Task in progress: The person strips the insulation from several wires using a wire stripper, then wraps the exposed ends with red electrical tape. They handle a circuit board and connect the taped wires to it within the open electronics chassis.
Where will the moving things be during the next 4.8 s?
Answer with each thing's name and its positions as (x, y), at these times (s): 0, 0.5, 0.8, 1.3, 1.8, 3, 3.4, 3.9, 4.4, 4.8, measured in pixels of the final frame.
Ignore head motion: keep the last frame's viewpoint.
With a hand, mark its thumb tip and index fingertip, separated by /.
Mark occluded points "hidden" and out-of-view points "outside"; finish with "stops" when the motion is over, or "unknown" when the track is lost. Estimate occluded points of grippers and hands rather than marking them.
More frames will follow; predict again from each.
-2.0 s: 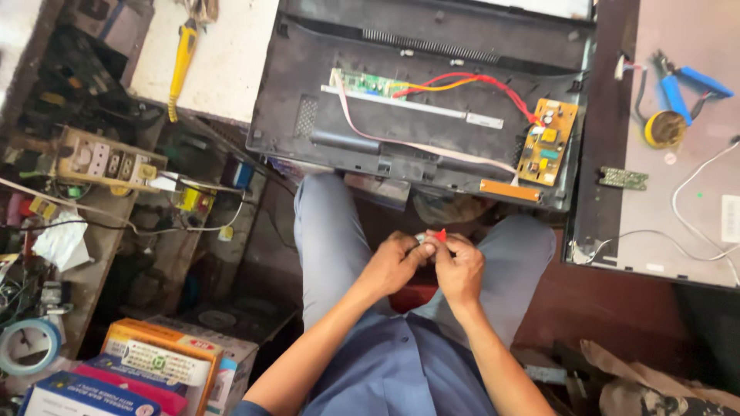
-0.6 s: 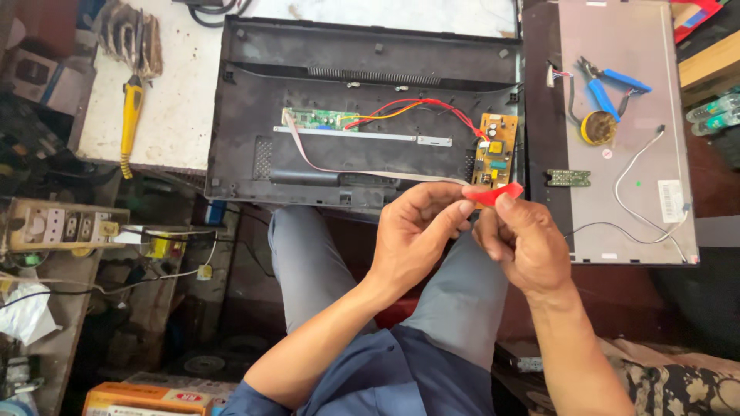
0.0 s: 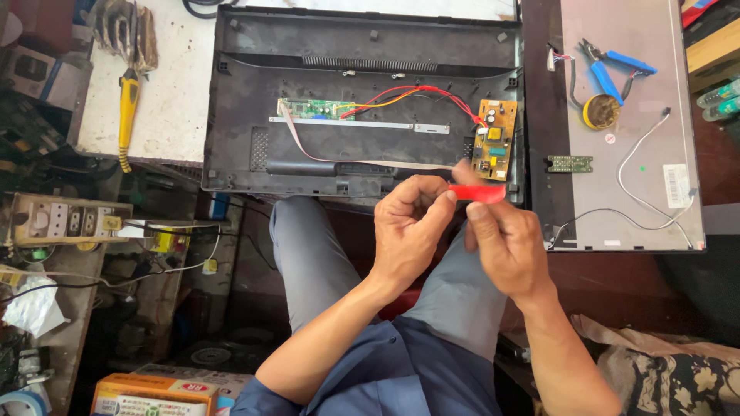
strip of red electrical tape: (476, 193) (456, 193) (464, 192) (510, 138) (450, 24) (470, 6) (453, 11) (458, 15) (452, 51) (445, 54)
bunch of red and yellow wires: (419, 89) (419, 89) (419, 89) (419, 89) (426, 86) (438, 75) stops
left hand: (450, 195)/(451, 196) (460, 211)/(462, 201) (458, 215)/(456, 207) (421, 163)/(403, 146) (409, 96)/(411, 84) (428, 80)/(425, 82) (429, 81)/(429, 84) (428, 72)/(428, 76) (432, 76)/(432, 82) (431, 76)/(436, 84)
right hand: (479, 205)/(470, 169) (496, 189)/(441, 196) (479, 186)/(457, 190) (530, 134)/(518, 126) (441, 112)/(464, 7) (459, 89)/outside (447, 78)/outside (454, 75)/outside (446, 66)/(451, 50) (439, 70)/(440, 53)

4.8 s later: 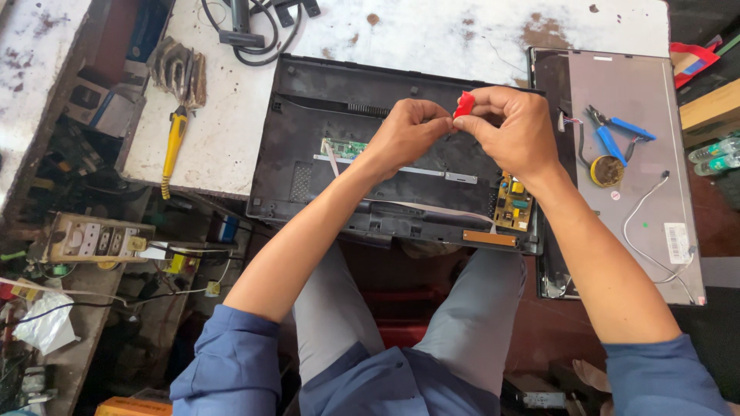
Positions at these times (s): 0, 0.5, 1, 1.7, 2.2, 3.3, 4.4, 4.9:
strip of red electrical tape: (465, 105) (462, 120) (451, 159) (452, 146) (460, 154) (461, 123) (473, 130) hidden
bunch of red and yellow wires: (454, 121) (458, 129) (456, 154) (452, 148) (461, 155) (462, 124) (474, 131) (504, 118)
left hand: (451, 122)/(453, 128) (454, 135)/(451, 120) (447, 146)/(447, 143) (442, 156)/(437, 153) (443, 162)/(456, 141) (454, 132)/(451, 124) (418, 141)/(424, 135) (480, 147)/(488, 111)
right hand: (459, 118)/(460, 104) (463, 108)/(457, 120) (467, 124)/(468, 90) (457, 149)/(457, 145) (461, 146)/(460, 160) (471, 122)/(466, 122) (516, 137)/(505, 113) (525, 121)/(516, 121)

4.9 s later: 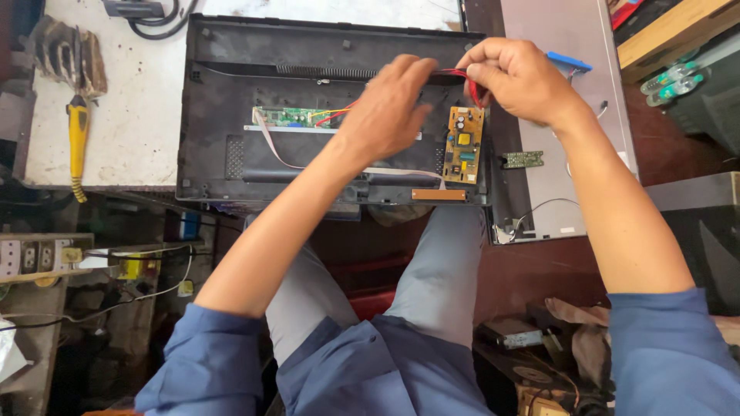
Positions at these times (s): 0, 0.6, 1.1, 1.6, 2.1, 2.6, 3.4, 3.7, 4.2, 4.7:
strip of red electrical tape: hidden hidden (409, 96) (410, 111) (412, 110) (399, 99) (395, 107) (385, 114) (376, 119) (383, 121)
bunch of red and yellow wires: (446, 72) (451, 81) (409, 96) (410, 111) (412, 110) (399, 99) (395, 107) (385, 114) (376, 119) (383, 121)
tan power supply circuit board: (464, 144) (464, 144) (464, 144) (465, 151) (466, 154) (461, 144) (460, 141) (461, 132) (458, 131) (464, 132)
left hand: (425, 107)/(429, 66) (445, 82)/(445, 76) (462, 155)/(447, 141) (477, 167)/(446, 135) (478, 167)/(445, 130) (464, 122)/(448, 109) (460, 124)/(462, 105) (455, 119)/(455, 95) (448, 114)/(449, 96) (460, 134)/(457, 105)
right hand: (470, 72)/(461, 74) (475, 110)/(464, 94) (466, 106)/(458, 91) (462, 111)/(451, 96) (466, 115)/(455, 96) (468, 103)/(462, 85) (466, 104)/(466, 96) (501, 99)/(492, 83) (471, 164)/(472, 141) (475, 159)/(475, 142)

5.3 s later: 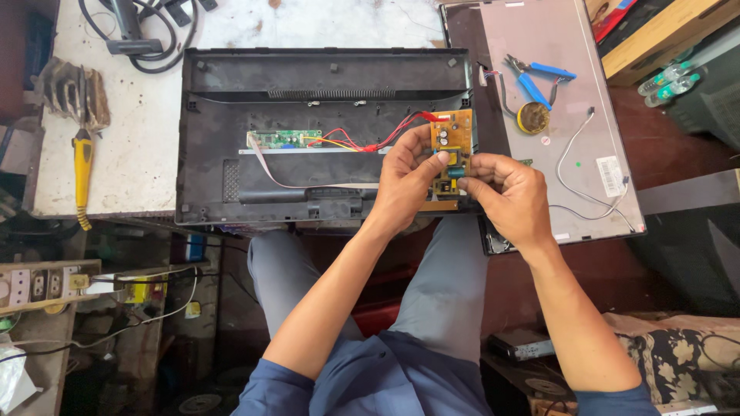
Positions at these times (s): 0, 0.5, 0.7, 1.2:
strip of red electrical tape: (371, 148) (387, 113) stops
bunch of red and yellow wires: (371, 148) (385, 114) (385, 117) (382, 120)
tan power supply circuit board: (451, 153) (428, 166) (422, 169) (421, 173)
left hand: (446, 156)/(444, 129) (412, 134)/(458, 134) (406, 128)/(440, 147) (413, 151)/(447, 138)
right hand: (465, 181)/(466, 164) (452, 167)/(449, 155) (430, 160)/(429, 143) (429, 158)/(430, 126)

